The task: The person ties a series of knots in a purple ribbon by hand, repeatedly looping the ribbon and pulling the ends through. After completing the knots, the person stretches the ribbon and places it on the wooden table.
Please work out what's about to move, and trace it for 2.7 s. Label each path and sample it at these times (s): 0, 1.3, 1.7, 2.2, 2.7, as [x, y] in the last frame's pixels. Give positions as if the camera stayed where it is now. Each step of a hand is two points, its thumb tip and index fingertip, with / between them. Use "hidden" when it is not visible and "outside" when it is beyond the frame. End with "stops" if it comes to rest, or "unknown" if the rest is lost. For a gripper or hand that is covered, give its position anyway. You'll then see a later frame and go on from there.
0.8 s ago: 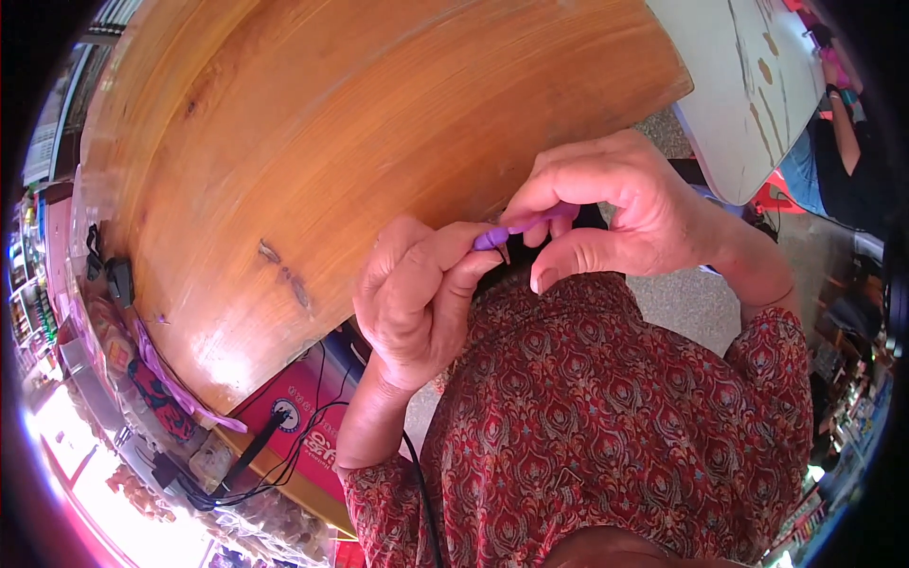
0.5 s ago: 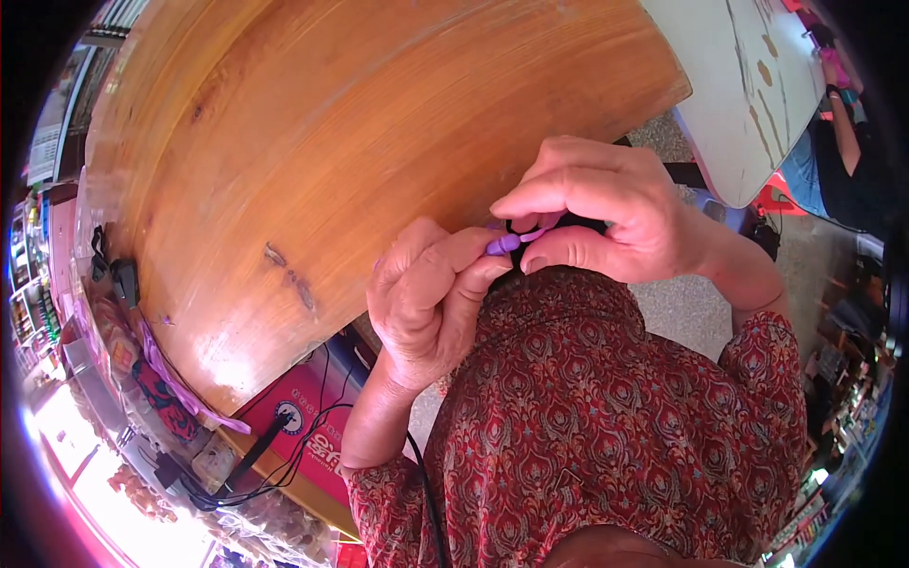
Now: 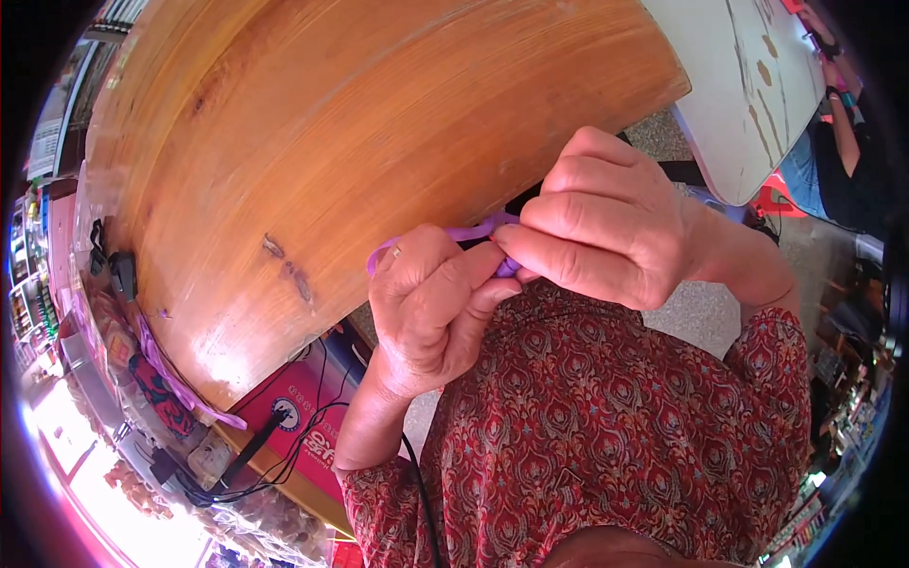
purple knotted ribbon: [504, 264] [521, 224] [719, 131] hidden outside
left hand: [516, 278]/[500, 250] [525, 251]/[509, 214] [432, 182]/[414, 131] [421, 141]/[413, 113] [423, 140]/[415, 116]
right hand: [539, 262]/[523, 232] [564, 226]/[549, 225] [720, 158]/[700, 148] unknown

